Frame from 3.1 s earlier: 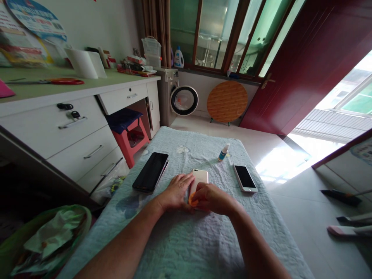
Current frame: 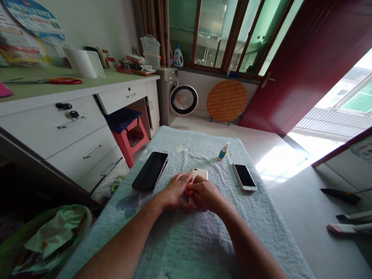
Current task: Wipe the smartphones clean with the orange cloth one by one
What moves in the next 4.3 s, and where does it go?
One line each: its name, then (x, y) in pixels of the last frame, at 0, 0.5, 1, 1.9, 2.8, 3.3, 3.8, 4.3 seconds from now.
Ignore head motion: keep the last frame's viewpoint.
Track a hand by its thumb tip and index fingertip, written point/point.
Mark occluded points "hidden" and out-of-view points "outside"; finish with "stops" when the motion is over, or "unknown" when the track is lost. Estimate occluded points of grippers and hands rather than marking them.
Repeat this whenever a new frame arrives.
orange cloth: (189, 189) (202, 171) (194, 172) (196, 172) (199, 172) (194, 171) stops
right hand: (192, 194)/(188, 196) (204, 172)/(199, 172) (196, 173)/(192, 174) (199, 174)/(194, 176) (200, 172)/(197, 174) (195, 175)/(191, 174) stops

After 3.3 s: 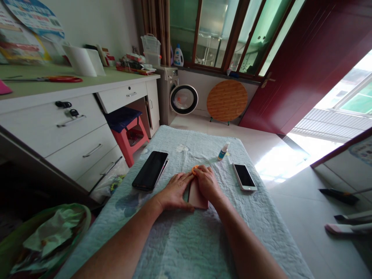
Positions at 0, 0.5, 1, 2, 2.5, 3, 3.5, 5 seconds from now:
orange cloth: (194, 170) (194, 171) (195, 170) (193, 182) (188, 197) (195, 181) (197, 173) (199, 175)
rose gold smartphone: (198, 190) (198, 190) (197, 190) (198, 188) (199, 182) (198, 189) stops
right hand: (195, 174)/(191, 173) (196, 175)/(191, 176) (197, 176)/(191, 175) (196, 183)/(191, 186) (192, 199)/(186, 203) (199, 182)/(193, 183) (201, 175)/(196, 174) (203, 176)/(198, 176)

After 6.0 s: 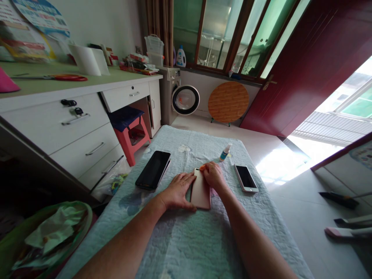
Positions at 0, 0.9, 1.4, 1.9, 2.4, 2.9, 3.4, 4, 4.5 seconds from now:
orange cloth: (202, 168) (191, 167) (197, 167) (204, 169) (206, 175) (207, 183) (212, 193) (212, 192) (211, 200)
right hand: (205, 169)/(201, 170) (195, 168)/(191, 169) (200, 168)/(198, 170) (206, 169)/(204, 170) (208, 174)/(207, 176) (208, 182)/(209, 186) (209, 185)/(211, 189) (209, 185)/(211, 188) (207, 193)/(210, 196)

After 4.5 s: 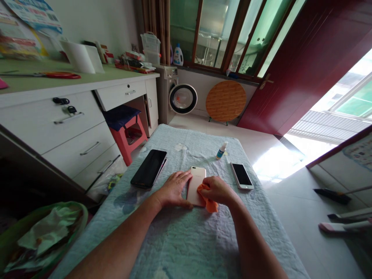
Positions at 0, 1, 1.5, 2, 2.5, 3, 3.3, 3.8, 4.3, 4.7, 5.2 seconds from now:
orange cloth: (207, 198) (199, 180) (195, 183) (185, 190) hidden hidden hidden hidden hidden hidden hidden
left hand: (192, 209)/(194, 176) (192, 209)/(194, 175) (192, 209)/(194, 170) stops
right hand: (203, 191)/(206, 194) (200, 177)/(199, 181) (196, 183)/(193, 185) (190, 187)/(185, 189) (188, 182)/(185, 181) (189, 185)/(183, 184) (187, 189)/(183, 188) (188, 184)/(183, 182) (188, 183)/(183, 181) stops

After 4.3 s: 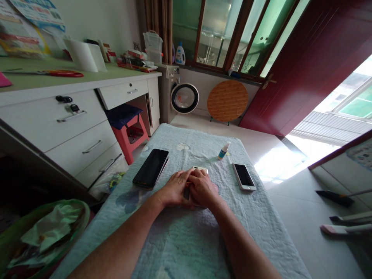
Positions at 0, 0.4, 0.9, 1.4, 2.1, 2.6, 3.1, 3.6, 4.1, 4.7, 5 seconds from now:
orange cloth: hidden hidden hidden hidden hidden (192, 168) (190, 178) (188, 189) (197, 188) (195, 166) (196, 165)
right hand: (190, 183)/(185, 181) (191, 181)/(185, 180) (191, 181)/(186, 181) (190, 188)/(185, 187) (188, 187)/(185, 189) (190, 171)/(189, 172) (191, 169)/(190, 172) (188, 192)/(187, 195) (197, 189)/(195, 193) (195, 165)/(195, 169) (196, 165)/(197, 167)

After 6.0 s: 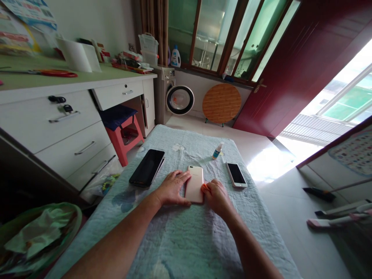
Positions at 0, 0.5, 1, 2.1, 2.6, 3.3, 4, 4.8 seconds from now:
orange cloth: (205, 188) (205, 201) (202, 206) (200, 205) (213, 211) (209, 200) stops
rose gold smartphone: (195, 184) (195, 184) (195, 184) (194, 184) (195, 184) (194, 184) (190, 174) (189, 172)
left hand: (189, 207)/(192, 176) (189, 207)/(192, 176) (188, 193)/(192, 177) (188, 194)/(192, 177) (188, 194)/(192, 176) (191, 201)/(191, 174) (189, 190)/(195, 170) (186, 178)/(182, 166)
right hand: (205, 186)/(205, 195) (205, 200)/(207, 210) (205, 206)/(202, 208) (201, 205)/(200, 204) (210, 196)/(209, 196) (204, 187)/(203, 189) (198, 185)/(196, 175) (207, 183)/(205, 176)

